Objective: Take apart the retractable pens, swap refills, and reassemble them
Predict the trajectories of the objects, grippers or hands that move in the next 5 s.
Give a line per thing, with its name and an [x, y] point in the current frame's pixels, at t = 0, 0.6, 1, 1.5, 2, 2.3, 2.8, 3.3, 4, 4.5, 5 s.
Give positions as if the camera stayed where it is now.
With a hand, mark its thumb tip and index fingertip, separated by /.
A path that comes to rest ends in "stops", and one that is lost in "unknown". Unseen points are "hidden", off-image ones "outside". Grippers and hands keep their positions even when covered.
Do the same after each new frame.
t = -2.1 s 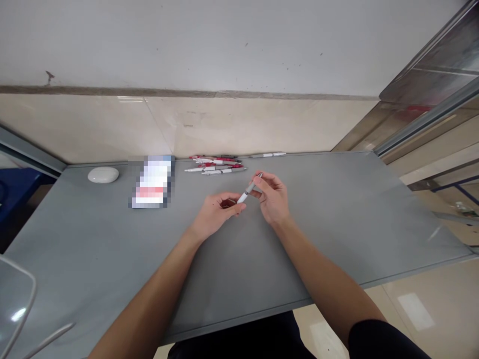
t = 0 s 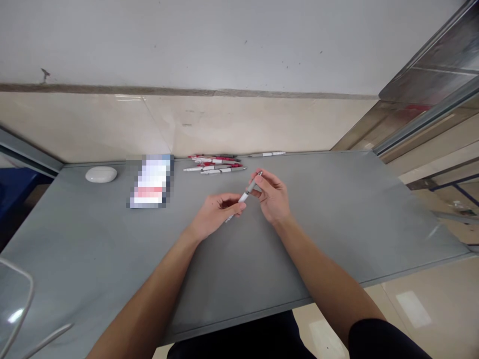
white pen lower barrel with refill: [237, 207] [236, 212] [233, 215] [230, 199] stops
gray pen upper barrel: [253, 184] [254, 183] [256, 179] [260, 166] [244, 170] [246, 169] [247, 170] [249, 170] [249, 170] [252, 169] [253, 166]
left hand: [246, 205]/[247, 203] [244, 202]/[251, 208] [241, 204]/[246, 201] [231, 194]/[234, 187] stops
right hand: [256, 178]/[257, 173] [260, 176]/[257, 170] [263, 171]/[262, 165] [261, 160]/[259, 156] [245, 171]/[240, 171] [251, 171]/[245, 170] [252, 169]/[247, 169] [253, 170]/[249, 170] [253, 171]/[248, 169] [259, 168]/[255, 169] [259, 164]/[254, 165]

